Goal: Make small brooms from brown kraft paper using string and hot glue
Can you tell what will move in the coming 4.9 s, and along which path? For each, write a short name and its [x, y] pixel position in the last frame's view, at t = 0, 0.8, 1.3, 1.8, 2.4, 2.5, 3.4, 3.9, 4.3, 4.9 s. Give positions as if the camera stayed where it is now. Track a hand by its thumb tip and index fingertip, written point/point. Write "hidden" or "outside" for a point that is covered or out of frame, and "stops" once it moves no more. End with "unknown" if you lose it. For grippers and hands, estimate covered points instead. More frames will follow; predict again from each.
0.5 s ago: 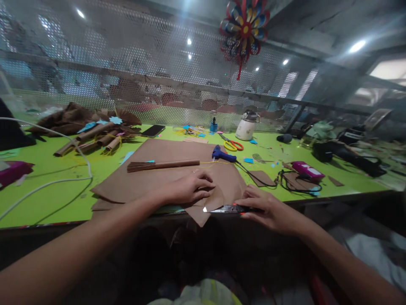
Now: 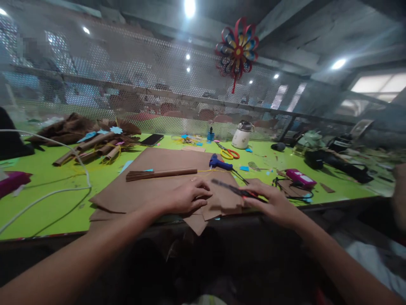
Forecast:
red utility knife: [240, 192] [257, 170] [257, 170] [257, 170] [257, 170] [257, 170] [257, 170] [257, 170] [257, 170] [227, 175]
small folded brown kraft paper pieces: [211, 208] [211, 209] [213, 206] [213, 184] [201, 201] [201, 203] [199, 200] [197, 195] [198, 197] [203, 201]
left hand: [207, 203]/[213, 199] [207, 210]/[211, 199] [208, 216]/[210, 209] [204, 188]/[206, 191] unknown
right hand: [244, 200]/[237, 193] [223, 219]/[215, 214] [222, 212]/[216, 210] [223, 186]/[214, 187] [206, 179]/[202, 173] [205, 181]/[200, 174] [204, 194]/[201, 183] [196, 218]/[196, 205] [201, 219]/[198, 210] [230, 180]/[233, 179]

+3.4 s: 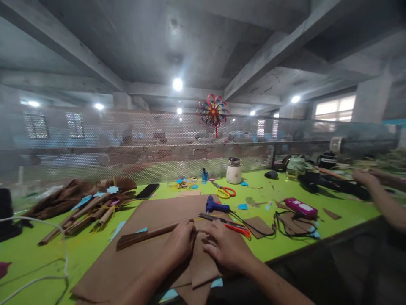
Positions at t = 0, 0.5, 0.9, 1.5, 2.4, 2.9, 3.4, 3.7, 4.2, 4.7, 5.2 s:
red utility knife: [228, 225] [228, 225] [228, 225] [223, 224] [240, 248] [241, 251] [249, 249] [249, 249] [247, 250] [244, 252] [239, 255]
left hand: [194, 231]/[195, 237] [191, 229]/[194, 233] [193, 230]/[197, 226] [204, 242]/[203, 243] [207, 261]/[202, 245] [205, 254]/[205, 244] [206, 255]/[205, 243] [206, 255]/[205, 243] [206, 258]/[205, 244] [206, 259]/[205, 244] [207, 259]/[204, 247]
right hand: [206, 251]/[202, 236] [200, 289]/[198, 268] [205, 289]/[201, 276] [233, 226]/[236, 224] [262, 256]/[258, 256] [260, 262]/[255, 258] [275, 261]/[269, 256] [274, 262]/[269, 260] [272, 263]/[267, 261] [268, 265]/[264, 264] [259, 265]/[255, 263]

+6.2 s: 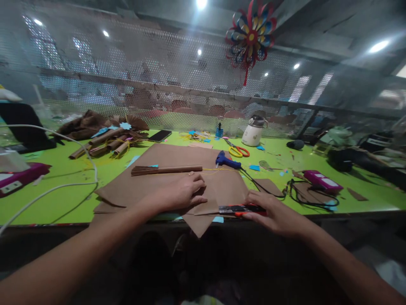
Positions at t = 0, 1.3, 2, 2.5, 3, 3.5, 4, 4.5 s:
red utility knife: [242, 211] [235, 212] [223, 215] [215, 228] [235, 171] [212, 165] [206, 167] [199, 166]
left hand: [207, 200]/[206, 192] [206, 199]/[205, 190] [207, 200]/[204, 192] [207, 201]/[204, 193] [201, 190]/[203, 191] [199, 190]/[200, 182] [199, 189]/[205, 173] [196, 188]/[204, 167]
right hand: [246, 213]/[247, 213] [242, 217]/[243, 216] [239, 220]/[242, 220] [240, 234]/[242, 231] [239, 178]/[239, 171] [221, 170]/[221, 164] [212, 174]/[212, 167] [204, 185]/[196, 173]

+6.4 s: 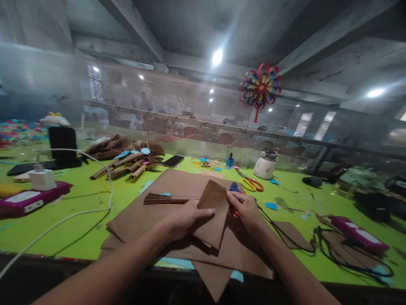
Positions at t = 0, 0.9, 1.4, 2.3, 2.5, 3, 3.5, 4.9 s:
small folded brown kraft paper pieces: [212, 214] [214, 212] [214, 214] [215, 216] [215, 214] [213, 224] [216, 215] [214, 212]
left hand: [218, 213]/[221, 211] [217, 207]/[224, 211] [217, 210]/[224, 212] [217, 212]/[225, 218] [217, 208]/[225, 216] [221, 219]/[225, 222] [217, 206]/[227, 216] [221, 211]/[226, 217]
right hand: [227, 195]/[223, 201] [227, 192]/[228, 199] [226, 194]/[229, 198] [228, 199]/[227, 199] [227, 198]/[228, 201] [224, 201]/[223, 191] [235, 190]/[232, 187] unknown

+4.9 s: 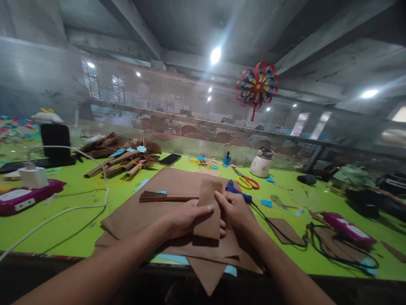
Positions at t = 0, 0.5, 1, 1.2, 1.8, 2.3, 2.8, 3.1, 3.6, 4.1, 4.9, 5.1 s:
blue hot glue gun: [237, 192] [237, 192] [237, 192] [237, 192] [252, 187] [284, 188] [276, 198] [293, 214] stops
small folded brown kraft paper pieces: [209, 209] [196, 191] [207, 202] [199, 194] [200, 194] [200, 195] [200, 195] [201, 196] [208, 196] [199, 211] outside [338, 259]
left hand: [215, 209]/[221, 214] [204, 194]/[210, 200] [209, 203]/[212, 201] [204, 197]/[205, 194] [204, 196]/[205, 194] [204, 197]/[205, 194] [203, 197]/[205, 194] [205, 197]/[206, 194] [210, 200]/[214, 199] unknown

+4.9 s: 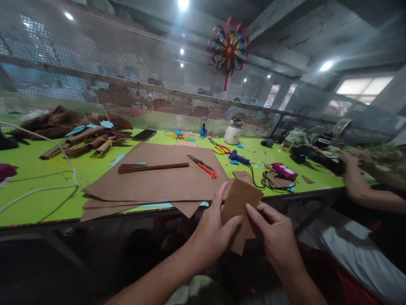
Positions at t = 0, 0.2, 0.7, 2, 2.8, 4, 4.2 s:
small folded brown kraft paper pieces: [240, 213] [266, 184] [253, 190] [232, 183] [239, 163] [228, 171] [230, 171]
left hand: [239, 217]/[226, 183] [219, 209]/[220, 193] [219, 202]/[218, 194] [211, 197]/[209, 196] [185, 202]/[188, 199] [146, 201]/[145, 195] [145, 202]/[145, 196]
right hand: [250, 205]/[252, 212] [271, 181]/[276, 189] [257, 181]/[263, 189] [231, 182]/[239, 187] [237, 168]/[236, 165] [228, 175]/[227, 169] [229, 174]/[229, 168]

